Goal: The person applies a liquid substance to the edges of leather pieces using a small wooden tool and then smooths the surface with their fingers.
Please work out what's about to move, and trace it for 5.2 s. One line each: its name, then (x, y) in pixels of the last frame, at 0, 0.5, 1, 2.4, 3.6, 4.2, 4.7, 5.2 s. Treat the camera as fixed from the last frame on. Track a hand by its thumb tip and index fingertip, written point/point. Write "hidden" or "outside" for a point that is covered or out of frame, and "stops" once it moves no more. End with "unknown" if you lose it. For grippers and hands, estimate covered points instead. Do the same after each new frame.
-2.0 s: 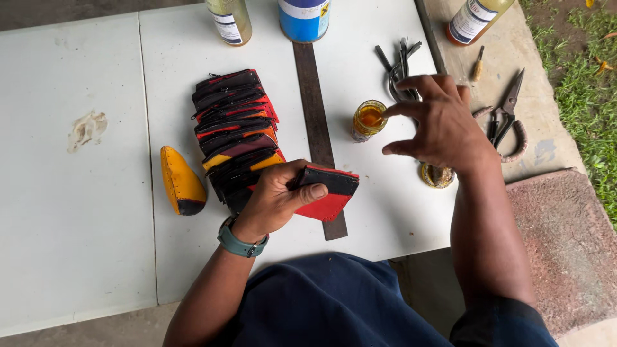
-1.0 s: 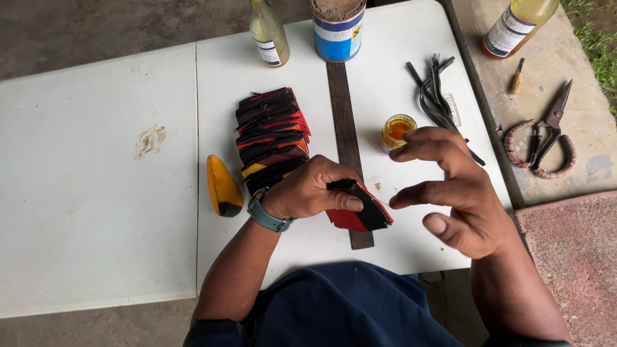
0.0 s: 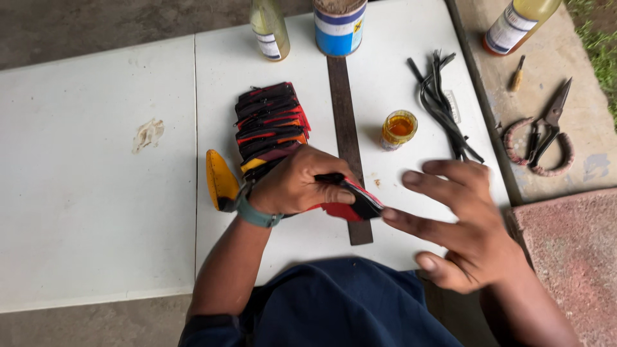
red and black leather pouch: (351, 200) (351, 185) (336, 184) (358, 212) (345, 202) (329, 186) (322, 179) (348, 188)
left hand: (353, 200)/(357, 187) (340, 181)/(347, 168) (340, 177)/(339, 169) (359, 211)/(356, 200) (345, 194)/(354, 179) (328, 189)/(331, 157) (321, 187)/(327, 164) (347, 194)/(357, 170)
right hand: (422, 255)/(397, 216) (401, 226)/(400, 172) (407, 151)/(407, 131) (389, 232)/(358, 195) (381, 217)/(366, 169) (400, 155)/(404, 120) (387, 158)/(392, 131) (440, 221)/(412, 175)

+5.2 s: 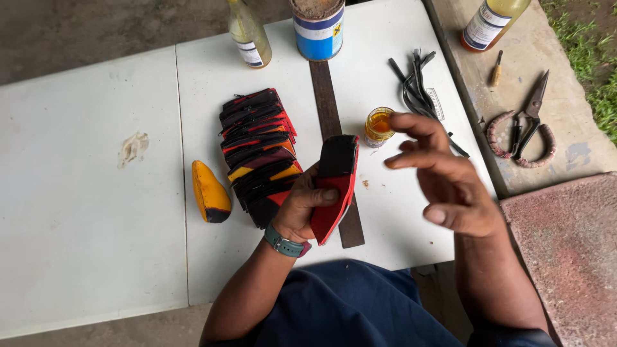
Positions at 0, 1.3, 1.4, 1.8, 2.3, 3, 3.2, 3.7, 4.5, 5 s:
red and black leather pouch: (335, 186) (313, 157) (319, 156) (327, 167) (326, 169) (326, 188) (328, 175) (323, 159) (322, 164) (321, 173)
left hand: (334, 193)/(343, 167) (317, 164)/(317, 139) (319, 167)/(325, 144) (325, 177)/(331, 152) (329, 178)/(334, 155) (324, 200)/(339, 172) (326, 185)/(333, 161) (324, 172)/(326, 148) (325, 179)/(330, 156) (321, 190)/(324, 165)
right hand: (425, 217)/(395, 171) (392, 162)/(389, 138) (393, 146)/(389, 122) (383, 145)/(382, 126) (349, 255)/(338, 229) (374, 202)/(368, 153) (359, 226)/(341, 198) (391, 142)/(392, 121) (356, 254)/(344, 237) (349, 227)/(338, 203)

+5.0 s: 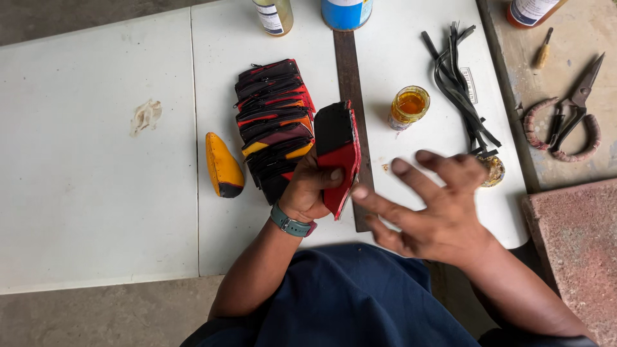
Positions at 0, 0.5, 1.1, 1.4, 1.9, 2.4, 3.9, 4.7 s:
red and black leather pouch: (338, 156) (340, 176) (346, 184) (345, 167) (335, 150) (333, 150) (350, 176) (347, 166)
left hand: (338, 175)/(343, 148) (336, 179)/(347, 163) (343, 191)/(360, 169) (343, 170)/(352, 142) (336, 160)/(337, 124) (335, 164)/(335, 127) (348, 193)/(356, 164) (348, 183)/(355, 152)
right hand: (366, 216)/(355, 191) (380, 223)/(371, 193) (396, 176)/(392, 133) (379, 209)/(371, 172) (406, 141)/(415, 106) (409, 140)/(412, 109) (396, 196)/(384, 144) (400, 223)/(385, 181)

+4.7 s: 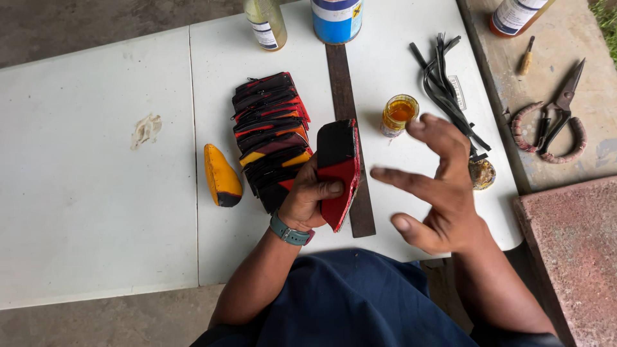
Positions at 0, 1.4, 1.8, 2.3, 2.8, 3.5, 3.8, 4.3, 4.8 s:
red and black leather pouch: (338, 171) (316, 146) (324, 142) (312, 140) (311, 138) (321, 140) (325, 141) (325, 149) (325, 144)
left hand: (339, 186)/(345, 157) (317, 155)/(323, 132) (329, 152)/(331, 133) (318, 144)/(317, 134) (319, 142)/(314, 132) (326, 143)/(327, 132) (331, 146)/(330, 141) (330, 153)/(331, 148) (333, 149)/(332, 140)
right hand: (388, 222)/(373, 182) (402, 132)/(400, 111) (379, 188)/(377, 139) (380, 171)/(381, 144) (381, 141)/(394, 109) (408, 160)/(413, 128) (363, 206)/(356, 171) (373, 174)/(370, 139) (361, 196)/(353, 179)

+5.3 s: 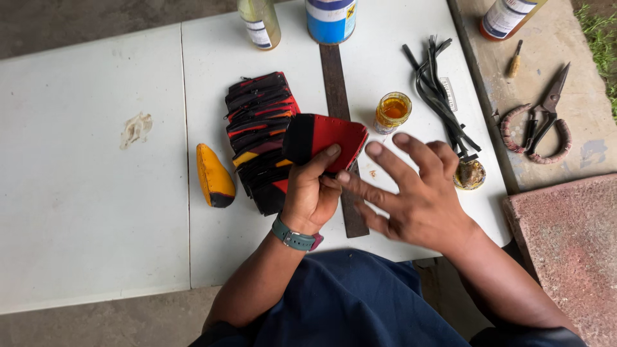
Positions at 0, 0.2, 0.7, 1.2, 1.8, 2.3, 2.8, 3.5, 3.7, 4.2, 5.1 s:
red and black leather pouch: (325, 144) (324, 143) (325, 142) (320, 140) (321, 139) (323, 143) (316, 140) (318, 138) (317, 137) (315, 142) (326, 159)
left hand: (331, 148)/(331, 142) (330, 151)/(331, 143) (329, 151)/(334, 139) (328, 147)/(324, 134) (326, 147)/(325, 137) (327, 150)/(327, 146) (320, 146)/(316, 143) (323, 147)/(325, 140) (324, 144)/(323, 140) (323, 146)/(325, 139) (325, 174)/(329, 152)
right hand: (359, 202)/(347, 177) (366, 196)/(351, 171) (368, 186)/(359, 154) (362, 196)/(355, 177) (398, 123)/(400, 107) (367, 183)/(357, 145) (394, 128)/(394, 111) (369, 181)/(360, 139) (364, 194)/(349, 169) (350, 204)/(335, 174) (361, 241)/(351, 203)

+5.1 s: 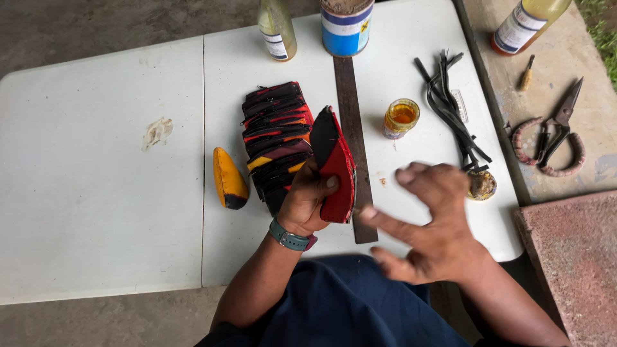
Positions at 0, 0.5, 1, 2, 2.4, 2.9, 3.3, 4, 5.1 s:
red and black leather pouch: (335, 166) (337, 186) (315, 219) (369, 256) (367, 257) (359, 251) (351, 244) (341, 235) (331, 210)
left hand: (334, 181)/(338, 159) (331, 201)/(345, 172) (313, 214)/(310, 206) (364, 265)/(349, 261) (361, 264)/(349, 260) (357, 266)/(342, 254) (350, 264)/(335, 248) (345, 262)/(327, 239) (343, 242)/(328, 220)
right hand: (367, 245)/(359, 208) (384, 205)/(376, 163) (390, 142)/(399, 113) (454, 209)/(392, 197) (434, 210)/(404, 199) (413, 208)/(383, 193) (417, 205)/(398, 187) (412, 222)/(385, 190) (391, 142)/(400, 114)

